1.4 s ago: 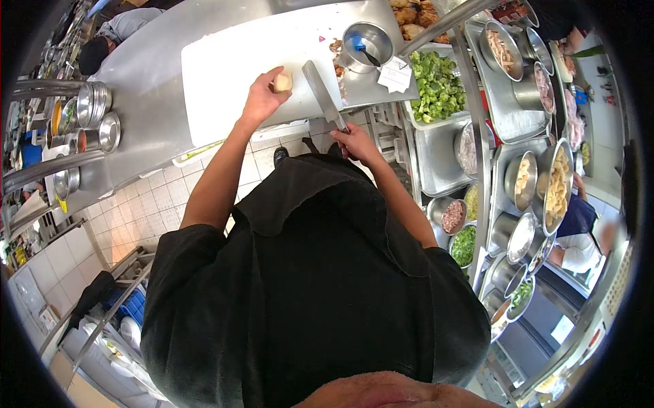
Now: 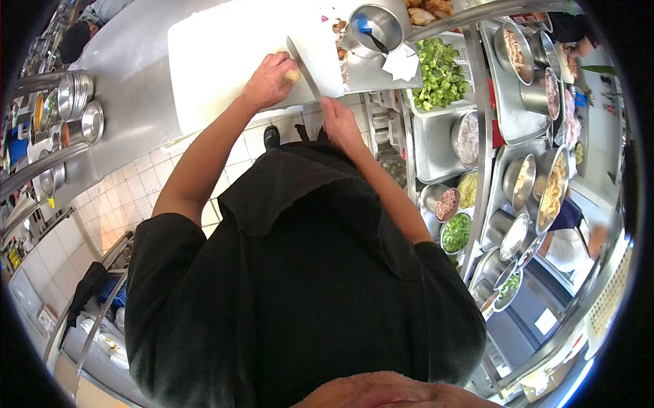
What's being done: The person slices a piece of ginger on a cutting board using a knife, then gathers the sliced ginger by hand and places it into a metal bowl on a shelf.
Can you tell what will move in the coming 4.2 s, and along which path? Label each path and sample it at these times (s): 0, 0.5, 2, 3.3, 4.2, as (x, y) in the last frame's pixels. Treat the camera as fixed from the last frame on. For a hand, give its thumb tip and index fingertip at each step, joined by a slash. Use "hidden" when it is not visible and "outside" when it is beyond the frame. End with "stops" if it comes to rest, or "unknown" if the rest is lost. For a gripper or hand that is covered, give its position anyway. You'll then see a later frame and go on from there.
cleaver knife: (306, 72) (308, 76) (294, 58) (303, 75) (302, 76)
right hand: (324, 99)/(320, 103) (327, 104)/(323, 109) (310, 81)/(311, 88) (320, 103)/(318, 105) (322, 105)/(318, 107)

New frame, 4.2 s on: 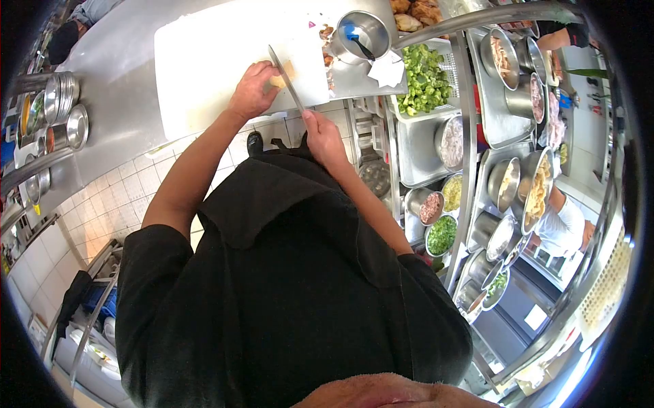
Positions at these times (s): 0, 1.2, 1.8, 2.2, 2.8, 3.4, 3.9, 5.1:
cleaver knife: (288, 83) (287, 86) (276, 64) (283, 80) (276, 66) (278, 69) (285, 89) (284, 89)
right hand: (308, 112)/(304, 113) (306, 116)/(304, 117) (291, 86)/(292, 92) (302, 109)/(300, 112) (293, 89)/(293, 94) (293, 92)/(293, 98) (301, 118)/(301, 117) (300, 119)/(300, 118)

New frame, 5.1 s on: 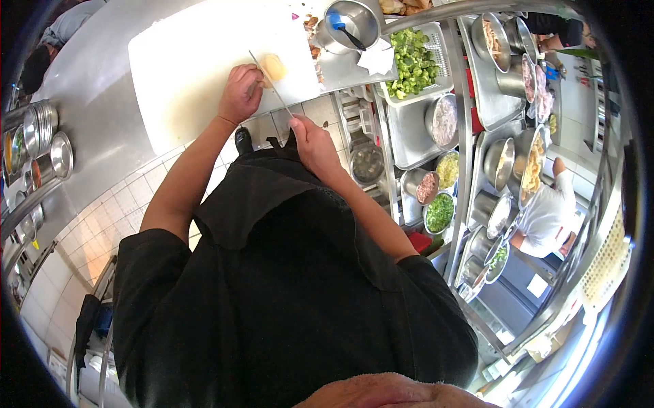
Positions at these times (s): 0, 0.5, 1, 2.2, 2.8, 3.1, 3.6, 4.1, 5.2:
cleaver knife: (274, 89) (263, 67) (262, 67) (265, 71) (276, 92) (272, 87) (261, 68) (272, 88) (264, 71)
right hand: (295, 120)/(293, 117) (283, 95)/(284, 98) (284, 94)/(283, 96) (288, 97)/(287, 99) (299, 124)/(297, 122) (295, 118)/(294, 116) (279, 93)/(282, 96) (297, 119)/(296, 116) (286, 95)/(285, 102)

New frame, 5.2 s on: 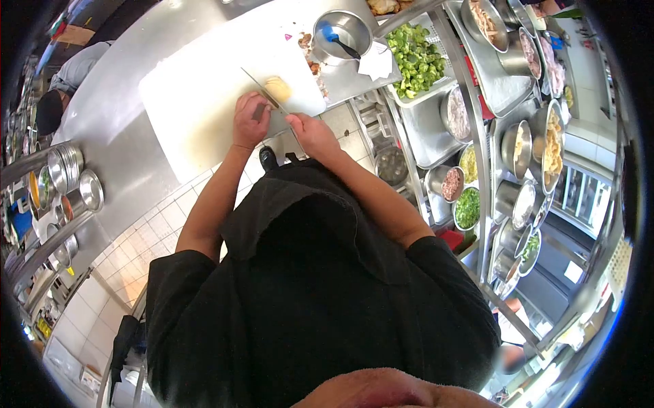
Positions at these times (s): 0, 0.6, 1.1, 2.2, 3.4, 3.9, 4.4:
cleaver knife: (267, 95) (461, 75) (478, 29) outside (388, 95) (280, 101) (277, 113)
right hand: (291, 116)/(293, 121) (453, 87)/(430, 98) (475, 41)/(450, 59) outside/(454, 14) (388, 142)/(389, 135) (304, 124)/(307, 129) (304, 137)/(303, 133)

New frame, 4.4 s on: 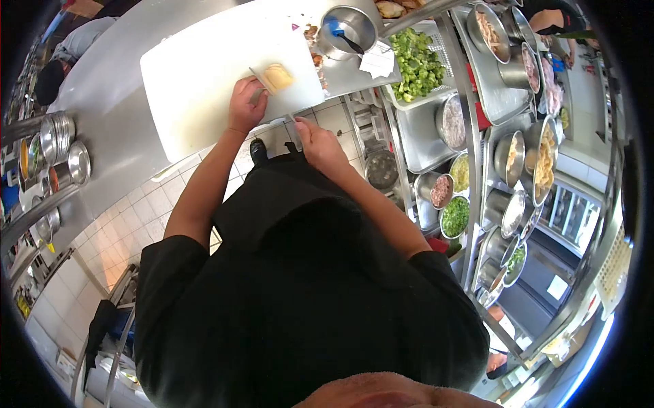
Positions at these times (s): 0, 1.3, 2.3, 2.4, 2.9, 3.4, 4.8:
cleaver knife: (276, 98) (263, 75) (277, 97) (275, 94) (266, 81) (271, 78) (298, 83)
peeled ginger piece: (264, 86) (265, 87) (260, 87) (260, 87) (263, 88) (246, 72) (214, 73)
pile of ginger slices: (279, 76) (279, 76) (279, 76) (279, 76) (279, 76) (279, 76) (266, 87)
left hand: (265, 92)/(264, 85) (265, 92)/(264, 85) (263, 91)/(263, 85) (264, 92)/(264, 85) (266, 92)/(264, 85) (251, 80)/(245, 65) (275, 87)/(267, 64)
right hand: (301, 123)/(300, 121) (284, 94)/(286, 102) (300, 121)/(297, 122) (297, 118)/(295, 119) (287, 102)/(286, 108) (290, 92)/(291, 112) (311, 110)/(309, 113)

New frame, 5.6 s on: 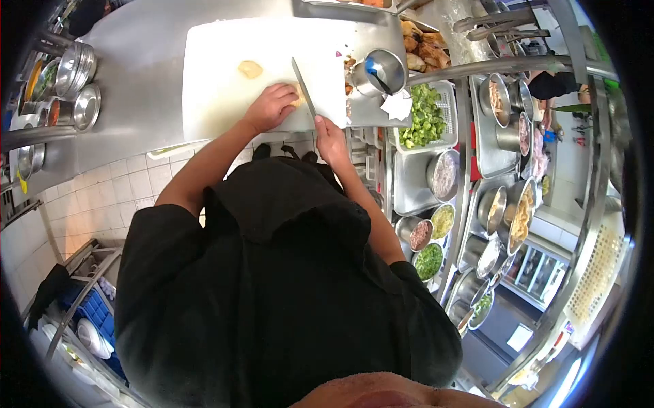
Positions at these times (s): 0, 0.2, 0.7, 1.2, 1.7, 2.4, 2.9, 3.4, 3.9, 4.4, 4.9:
cleaver knife: (306, 92) (307, 89) (306, 90) (297, 76) (297, 75) (294, 74) (300, 86) (297, 82) (296, 84) (295, 90) (287, 81)
right hand: (318, 117)/(316, 122) (322, 113)/(317, 122) (320, 113)/(315, 119) (312, 98)/(310, 106) (313, 96)/(311, 104) (311, 94)/(309, 102) (315, 107)/(311, 115) (315, 99)/(312, 114) (313, 104)/(312, 116) (313, 111)/(311, 116) (304, 103)/(305, 110)

